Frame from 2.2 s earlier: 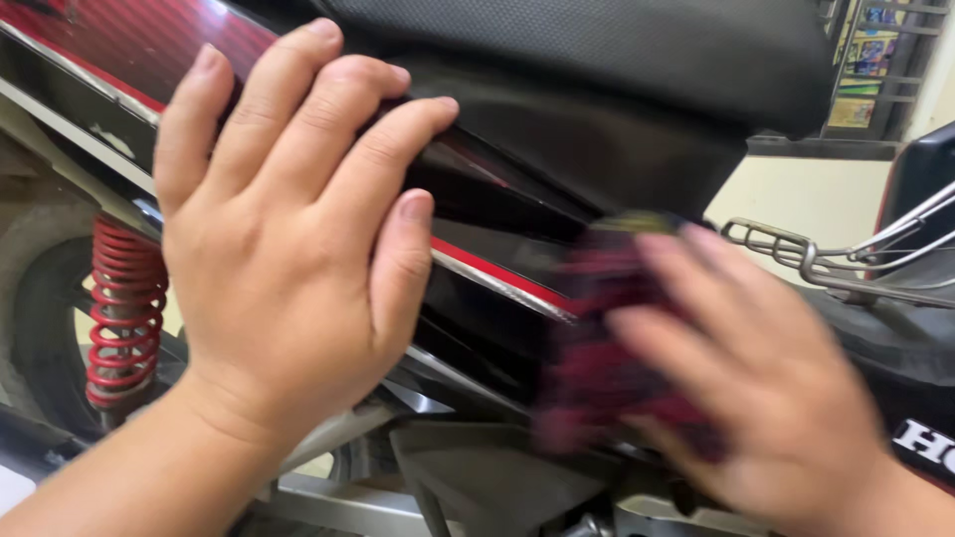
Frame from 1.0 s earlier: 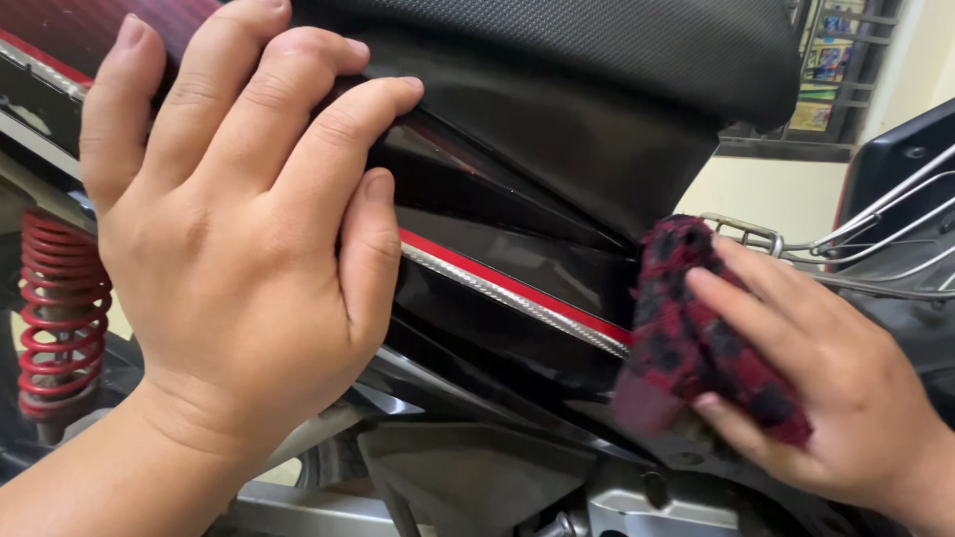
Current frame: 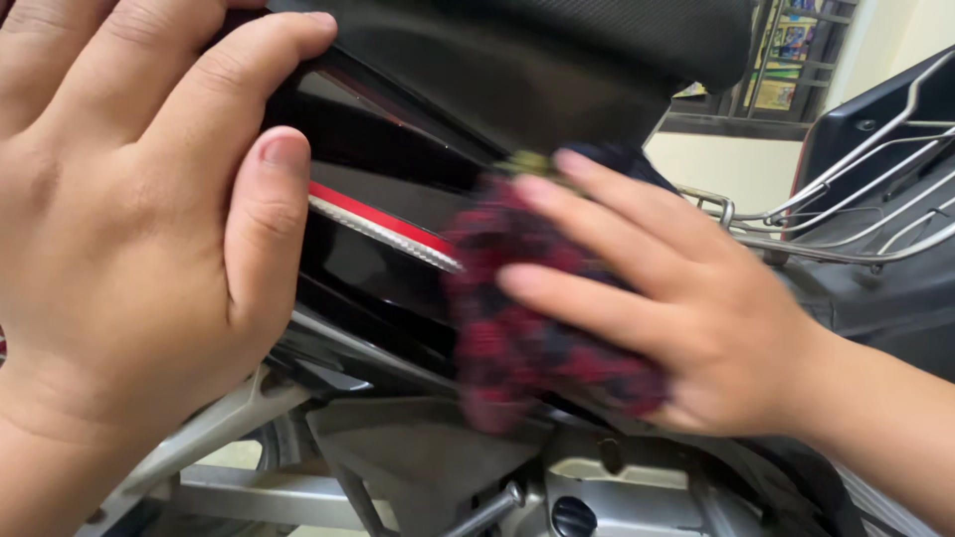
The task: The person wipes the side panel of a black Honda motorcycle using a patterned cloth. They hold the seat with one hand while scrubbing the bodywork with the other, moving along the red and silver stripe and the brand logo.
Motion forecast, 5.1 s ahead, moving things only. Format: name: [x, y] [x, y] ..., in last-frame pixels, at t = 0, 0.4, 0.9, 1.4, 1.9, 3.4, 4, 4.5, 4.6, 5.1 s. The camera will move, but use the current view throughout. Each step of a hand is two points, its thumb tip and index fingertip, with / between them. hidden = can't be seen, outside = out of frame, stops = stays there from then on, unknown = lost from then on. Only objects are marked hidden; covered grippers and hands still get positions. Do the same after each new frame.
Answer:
red, black and blue patterned cloth: [537, 298] [456, 247] [496, 232] [613, 208] [647, 211] [632, 301] [530, 265] [623, 348] [497, 309] [579, 291]
left hand: [265, 155]/[291, 71] [276, 161]/[296, 74] [305, 149]/[325, 50] [277, 155]/[294, 50] [283, 160]/[298, 58] [264, 156]/[289, 51] [276, 156]/[299, 54] [374, 213]/[402, 115] [375, 225]/[422, 135] [384, 213]/[423, 118]
right hand: [570, 382]/[515, 288] [440, 348]/[413, 206] [462, 315]/[524, 173] [631, 160]/[635, 155] [626, 148]/[639, 179] [623, 373]/[634, 245] [504, 354]/[538, 209] [654, 440]/[573, 390] [500, 432]/[438, 339] [574, 357]/[578, 250]

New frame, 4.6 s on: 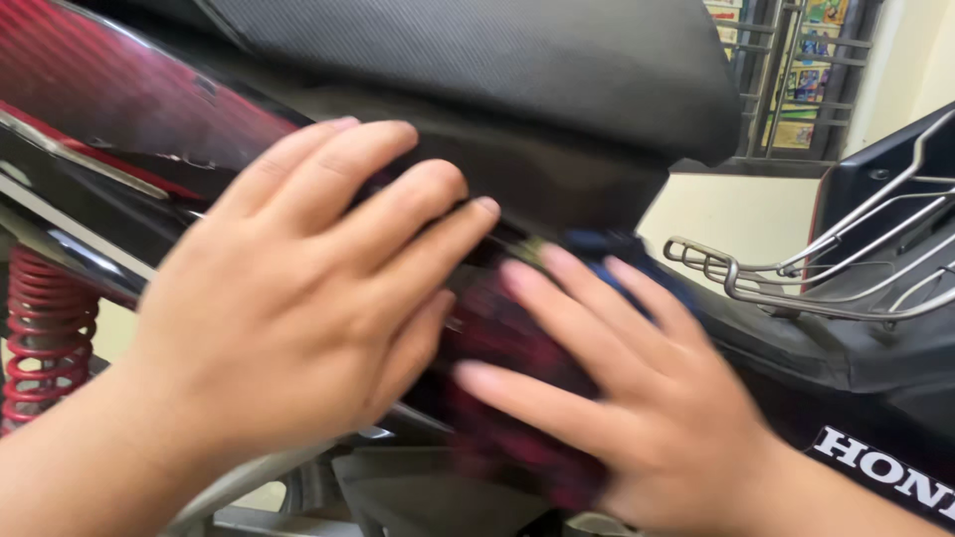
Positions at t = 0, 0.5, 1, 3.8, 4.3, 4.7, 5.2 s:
red, black and blue patterned cloth: [545, 365] [622, 348] [688, 360] [574, 327] [632, 339] [667, 362] [614, 339]
left hand: [440, 291]/[483, 212] [449, 280]/[485, 198] [443, 288]/[492, 197] [274, 243]/[329, 178] [412, 270]/[459, 192] [392, 283]/[449, 198] [389, 288]/[449, 199]
right hand: [549, 489]/[488, 393] [617, 413]/[621, 309] [677, 412]/[683, 314] [571, 399]/[557, 287] [631, 403]/[622, 294] [678, 428]/[648, 338] [622, 406]/[594, 307]

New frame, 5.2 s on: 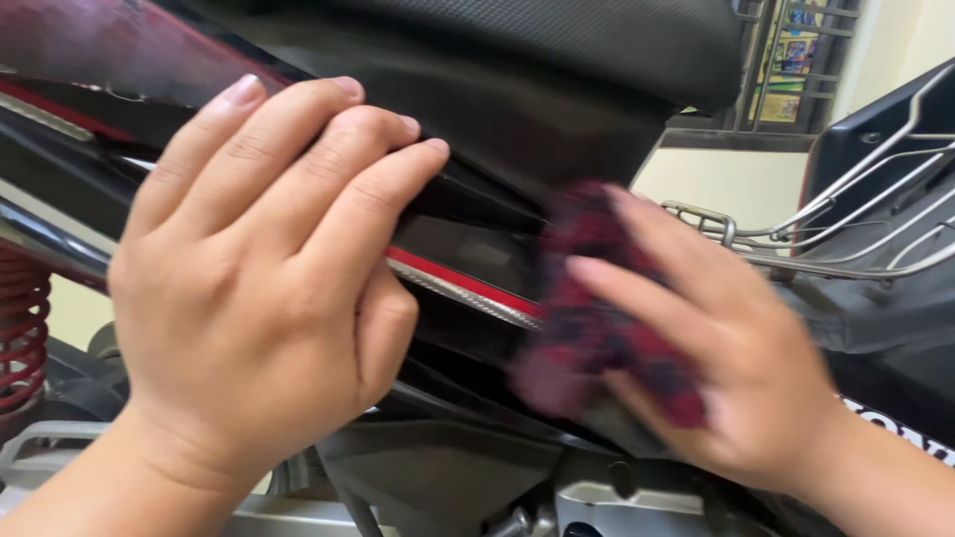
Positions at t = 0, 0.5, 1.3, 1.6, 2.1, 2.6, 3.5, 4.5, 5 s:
red, black and blue patterned cloth: [604, 306] [517, 279] [647, 330] [580, 304] [529, 275] [501, 292] [666, 360] [632, 328] [601, 324]
left hand: [366, 251]/[429, 156] [367, 245]/[421, 163] [366, 255]/[420, 160] [361, 259]/[415, 160] [370, 254]/[426, 160] [374, 261]/[423, 160] [368, 270]/[424, 161] [351, 279]/[411, 156] [351, 290]/[401, 146]
right hand: [612, 374]/[583, 274] [507, 372]/[505, 241] [639, 390]/[649, 285] [594, 388]/[538, 301] [526, 381]/[483, 266] [492, 376]/[433, 284] [656, 409]/[650, 321] [641, 395]/[627, 295] [597, 399]/[584, 283]

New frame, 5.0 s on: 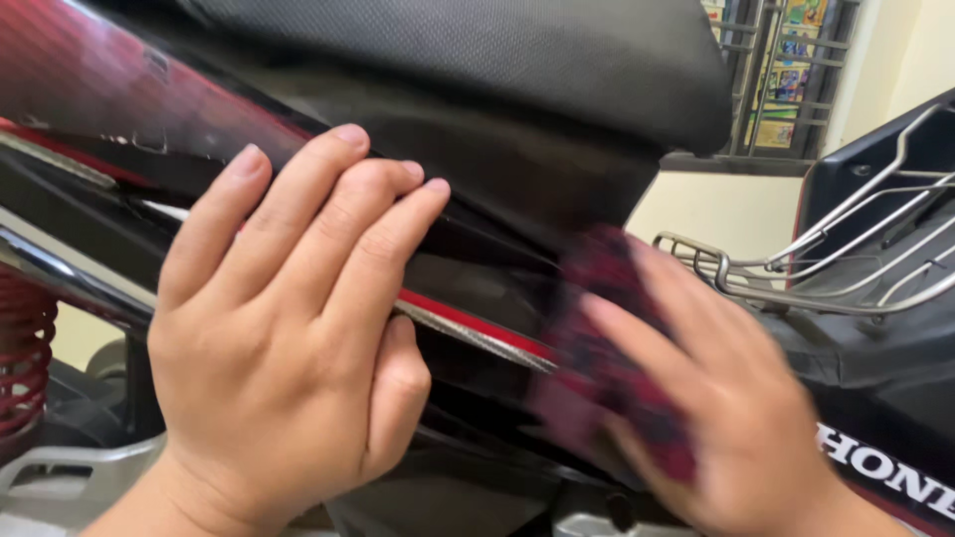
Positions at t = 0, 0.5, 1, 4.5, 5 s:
red, black and blue patterned cloth: [612, 351] [601, 353] [538, 332] [541, 247] [378, 220]
left hand: [393, 322]/[438, 193] [390, 318]/[439, 202] [390, 327]/[434, 200] [617, 362]/[628, 301] [507, 381]/[534, 274]
right hand: [609, 422]/[596, 312] [599, 422]/[587, 316] [529, 409]/[530, 286] unknown

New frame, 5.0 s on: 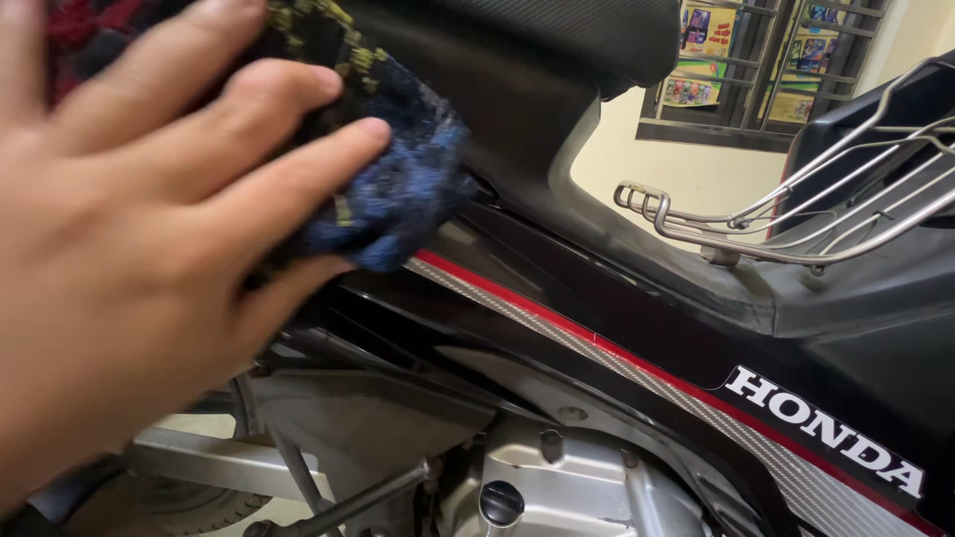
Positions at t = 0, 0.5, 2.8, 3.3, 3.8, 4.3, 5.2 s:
red, black and blue patterned cloth: [298, 127] [588, 223] [569, 331] [573, 374] [536, 379] [564, 349] [415, 242]
left hand: [440, 310]/[468, 199] [593, 391]/[648, 185] unknown

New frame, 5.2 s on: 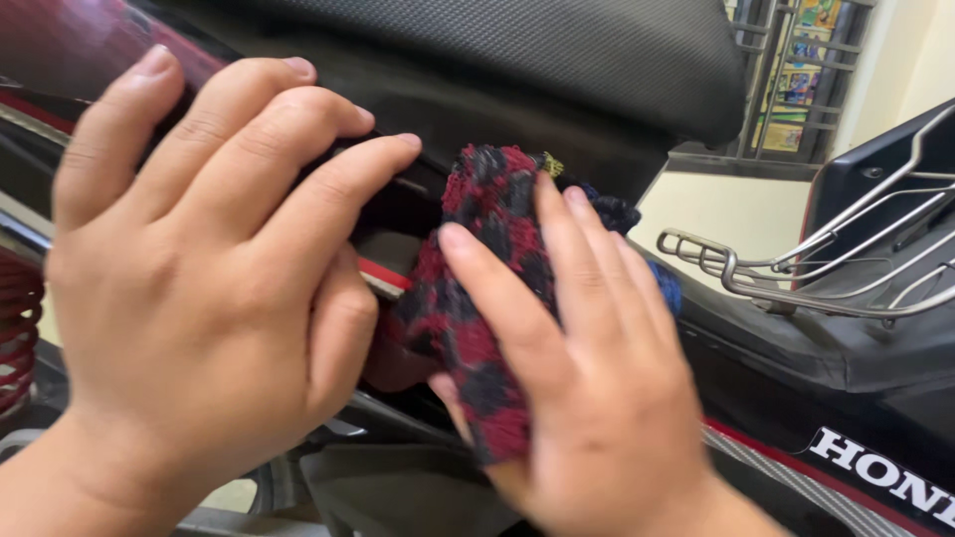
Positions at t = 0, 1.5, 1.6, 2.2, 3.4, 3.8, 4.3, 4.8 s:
red, black and blue patterned cloth: [500, 291] [612, 298] [616, 306] [642, 289] [482, 280] [552, 306] [494, 315] [569, 363]
left hand: [356, 237]/[405, 150] [330, 238]/[399, 154] [336, 246]/[402, 158] [336, 257]/[395, 153] [359, 262]/[391, 153] [338, 257]/[390, 161] [332, 263]/[381, 163] [318, 259]/[367, 154]
right hand: [446, 383]/[461, 249] [540, 376]/[662, 216] [578, 317]/[617, 233] [632, 265]/[675, 183] [430, 359]/[469, 196] [515, 380]/[563, 227] [473, 380]/[499, 222] [551, 449]/[545, 272]

